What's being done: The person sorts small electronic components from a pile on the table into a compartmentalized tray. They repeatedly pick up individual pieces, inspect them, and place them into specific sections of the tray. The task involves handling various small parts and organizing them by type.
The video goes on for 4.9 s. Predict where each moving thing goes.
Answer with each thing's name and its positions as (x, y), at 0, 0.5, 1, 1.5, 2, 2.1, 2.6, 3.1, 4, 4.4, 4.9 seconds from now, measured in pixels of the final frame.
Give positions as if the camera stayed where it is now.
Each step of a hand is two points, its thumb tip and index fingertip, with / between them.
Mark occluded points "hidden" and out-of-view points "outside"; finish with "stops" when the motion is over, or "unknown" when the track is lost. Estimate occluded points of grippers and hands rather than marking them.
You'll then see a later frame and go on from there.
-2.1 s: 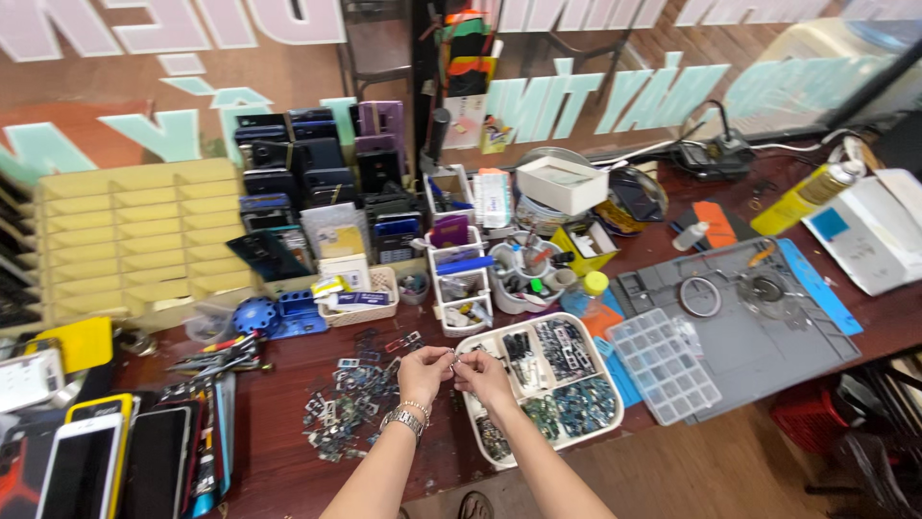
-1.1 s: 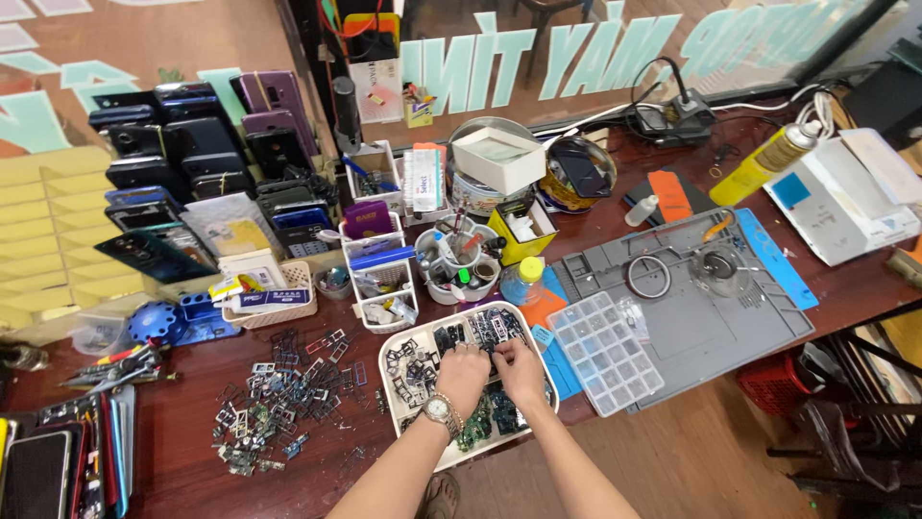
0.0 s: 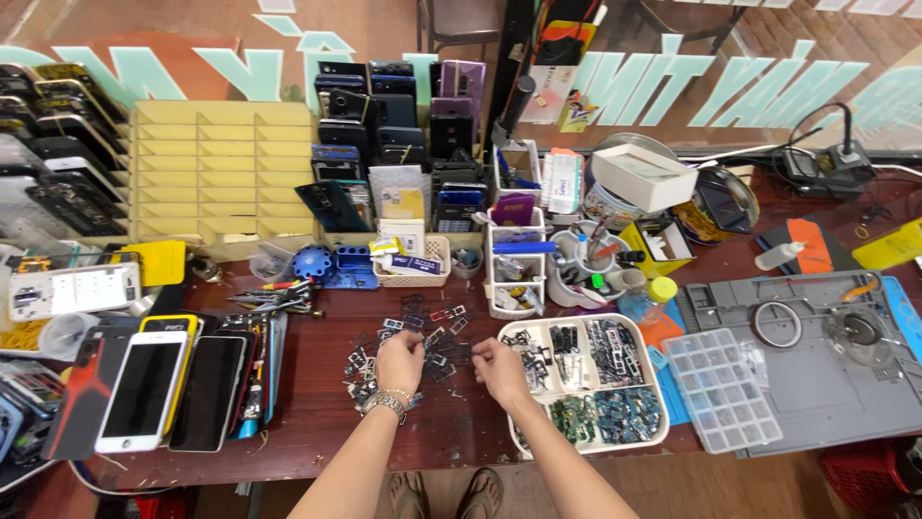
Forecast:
dark metal SIM tray: hidden hidden hidden hidden hidden hidden (441, 355) (468, 349) (487, 349) (547, 356) (596, 342)
left hand: (420, 343)/(419, 338) (406, 354)/(404, 352) (436, 360)/(436, 356) (419, 366)/(417, 362) (418, 369)/(415, 357) (420, 369)/(417, 358) (430, 359)/(427, 350) (437, 378)/(427, 367) (482, 356)/(481, 352) (541, 357)/(538, 357) (587, 345)/(586, 339)
right hand: (474, 357)/(475, 352) (443, 379)/(455, 364) (445, 356)/(448, 355) (443, 369)/(452, 356) (449, 364)/(453, 352) (444, 369)/(453, 355) (446, 365)/(457, 354) (463, 353)/(462, 349) (492, 349)/(491, 347) (552, 365)/(551, 358) (602, 346)/(602, 341)

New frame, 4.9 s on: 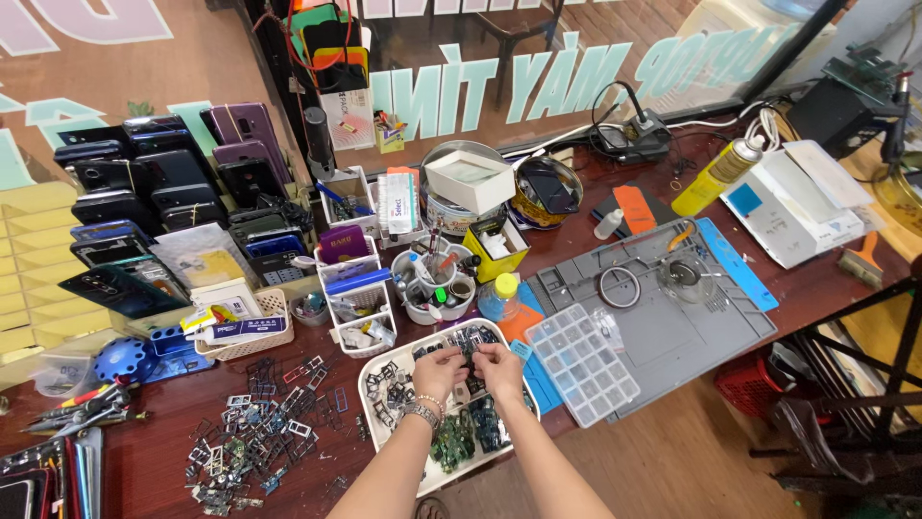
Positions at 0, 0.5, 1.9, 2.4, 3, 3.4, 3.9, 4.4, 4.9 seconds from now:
small blue circuit board: hidden hidden (245, 406) (245, 406) (245, 406) (247, 408) (279, 392) (326, 399) (350, 401)
left hand: (460, 356)/(460, 350) (443, 362)/(448, 359) (202, 427)/(202, 423) (244, 416)/(247, 411) (249, 412)/(244, 401) (240, 422)/(238, 407) (272, 398)/(270, 390) (284, 412)/(266, 397) (338, 400)/(334, 385)
right hand: (475, 353)/(476, 347) (457, 354)/(461, 347) (268, 418)/(271, 401) (276, 427)/(277, 396) (283, 417)/(284, 400) (252, 419)/(251, 398) (280, 405)/(286, 399) (334, 399)/(336, 387) (360, 397)/(359, 394)

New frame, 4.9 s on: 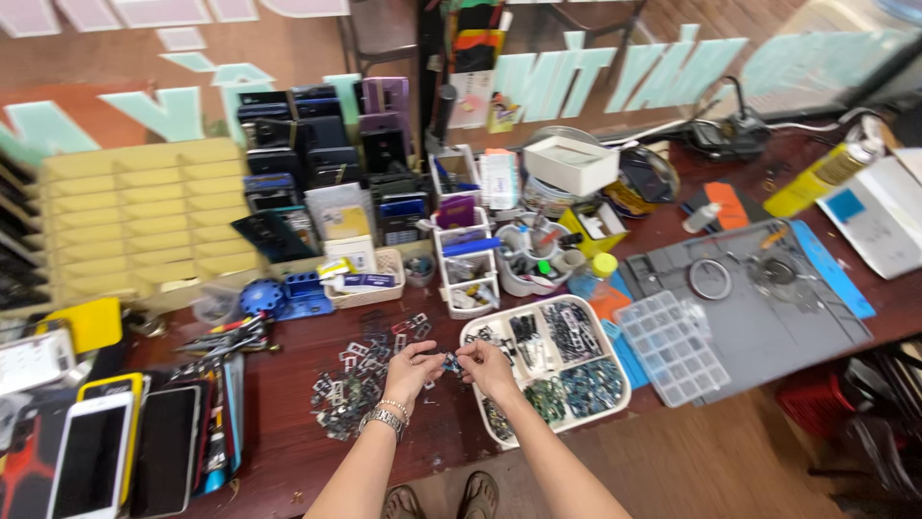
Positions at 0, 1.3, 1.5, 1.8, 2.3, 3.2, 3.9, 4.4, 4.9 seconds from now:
small blue circuit board: (449, 362) (583, 376) (570, 375) hidden hidden hidden hidden hidden hidden
thin gray SIM tray: hidden hidden hidden hidden hidden hidden (331, 382) (366, 362) (364, 366)
left hand: (441, 359)/(434, 346) (569, 375)/(569, 365) (561, 371)/(562, 361) (530, 355)/(532, 352) (442, 359)/(448, 354) (338, 391)/(328, 387) (329, 392)/(326, 386) (330, 372)/(323, 366) (339, 361)/(338, 362)
right hand: (461, 358)/(459, 356) (600, 380)/(607, 372) (589, 372)/(594, 365) (545, 358)/(545, 353) (465, 361)/(465, 355) (383, 388)/(382, 377) (332, 395)/(331, 371) (372, 359)/(376, 361) (371, 358)/(372, 358)

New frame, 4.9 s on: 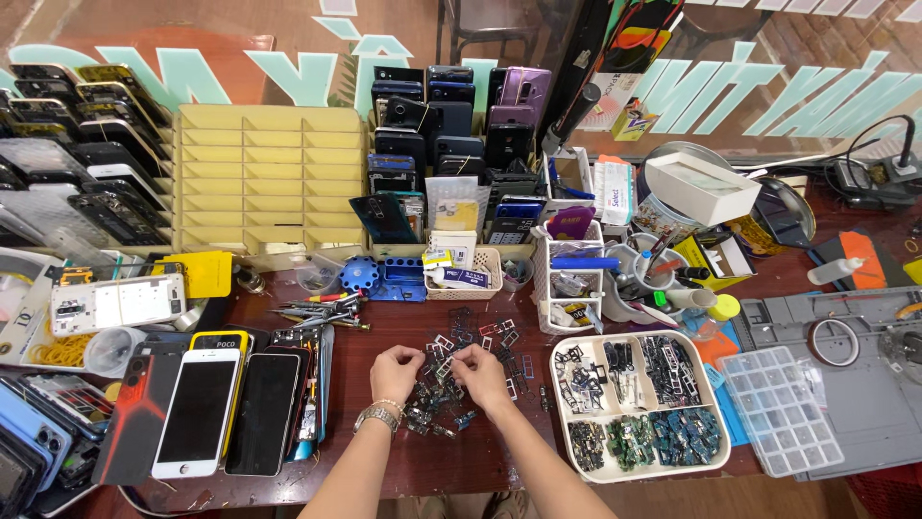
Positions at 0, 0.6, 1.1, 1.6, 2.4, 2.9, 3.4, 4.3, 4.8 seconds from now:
thin gray SIM tray: (445, 368) (504, 360) (568, 389) (603, 383) hidden hidden hidden hidden hidden
white-edged SIM tray: hidden hidden (505, 389) (505, 389) (505, 389) (505, 389) (510, 388) (512, 370) (532, 363)
left hand: (420, 357)/(418, 357) (497, 364)/(498, 365) (563, 390)/(558, 386) (594, 380)/(592, 376) (598, 373)/(600, 372) (483, 361)/(486, 356) (484, 394)/(480, 383) (496, 369)/(498, 368) (521, 363)/(522, 353)
right hand: (454, 361)/(454, 360) (512, 358)/(509, 357) (578, 386)/(575, 381) (611, 396)/(612, 396) (615, 378)/(617, 373) (519, 382)/(520, 373) (516, 403)/(517, 380) (523, 369)/(522, 370) (541, 370)/(544, 362)

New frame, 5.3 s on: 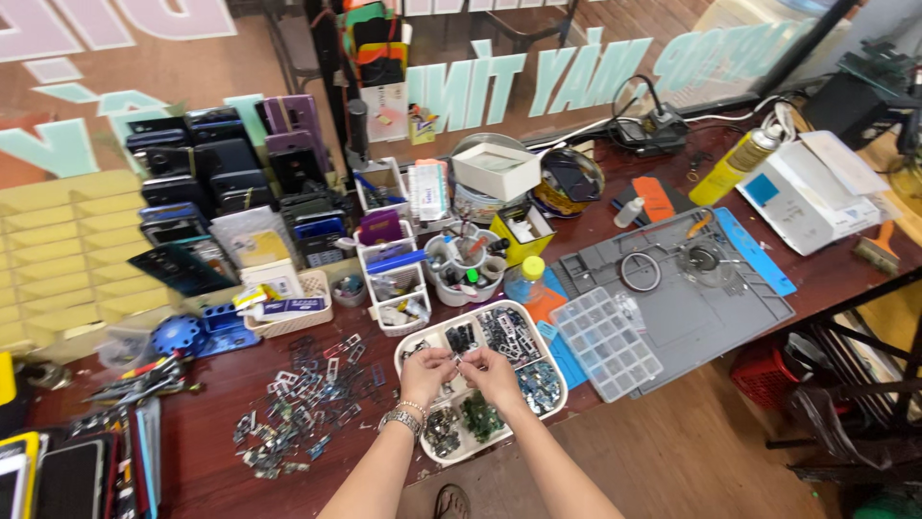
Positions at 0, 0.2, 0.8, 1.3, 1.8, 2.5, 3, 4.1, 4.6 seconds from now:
white-edged SIM tray: (457, 360) (485, 355) (514, 348) hidden hidden hidden hidden hidden hidden
left hand: (453, 360)/(451, 354) (482, 356)/(478, 350) (502, 362)/(510, 353) (497, 361)/(504, 345) (494, 355)/(495, 336) (376, 366)/(379, 362) (354, 387)/(357, 382) (431, 401)/(432, 396) (428, 416)/(430, 415)
right hand: (462, 367)/(463, 365) (490, 361)/(490, 359) (528, 347)/(522, 341) (528, 336)/(529, 314) (516, 336)/(521, 319) (412, 372)/(415, 365) (399, 414)/(390, 384) (454, 410)/(455, 407) (447, 432)/(453, 422)

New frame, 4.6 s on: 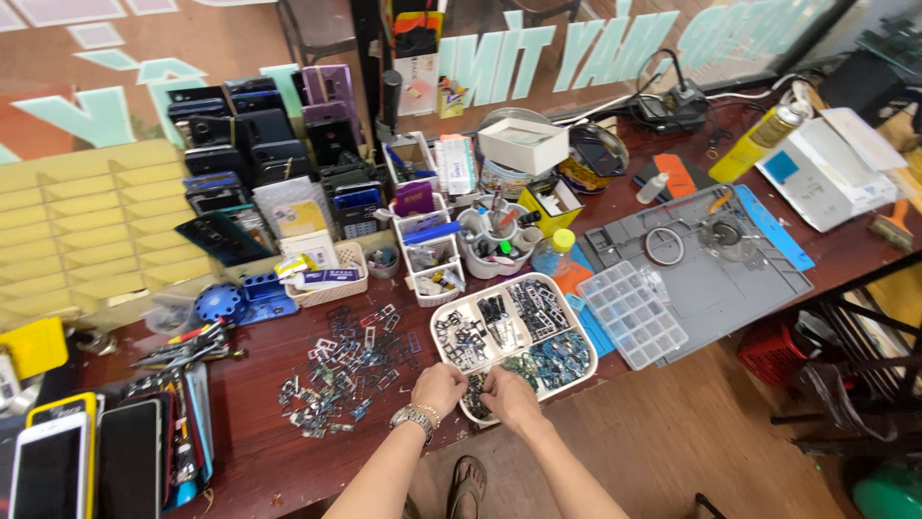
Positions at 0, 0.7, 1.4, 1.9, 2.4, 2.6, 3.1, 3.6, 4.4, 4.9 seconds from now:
black SIM tray: hidden hidden (352, 379) (392, 351) (484, 344) (504, 341) (526, 313) hidden hidden hidden
left hand: (464, 384)/(465, 382) (358, 365)/(359, 363) (343, 382)/(345, 376) (384, 355)/(386, 351) (475, 339)/(474, 334) (493, 337)/(493, 331) (520, 329)/(522, 318) (490, 321)/(494, 315) (325, 367)/(326, 366) (318, 381)/(319, 375)
right hand: (484, 399)/(490, 389) (407, 378)/(412, 370) (367, 392)/(368, 373) (400, 353)/(401, 349) (491, 349)/(492, 350) (512, 347)/(513, 345) (532, 310)/(537, 307) (502, 315)/(503, 314) (376, 374)/(378, 365) (347, 374)/(347, 361)

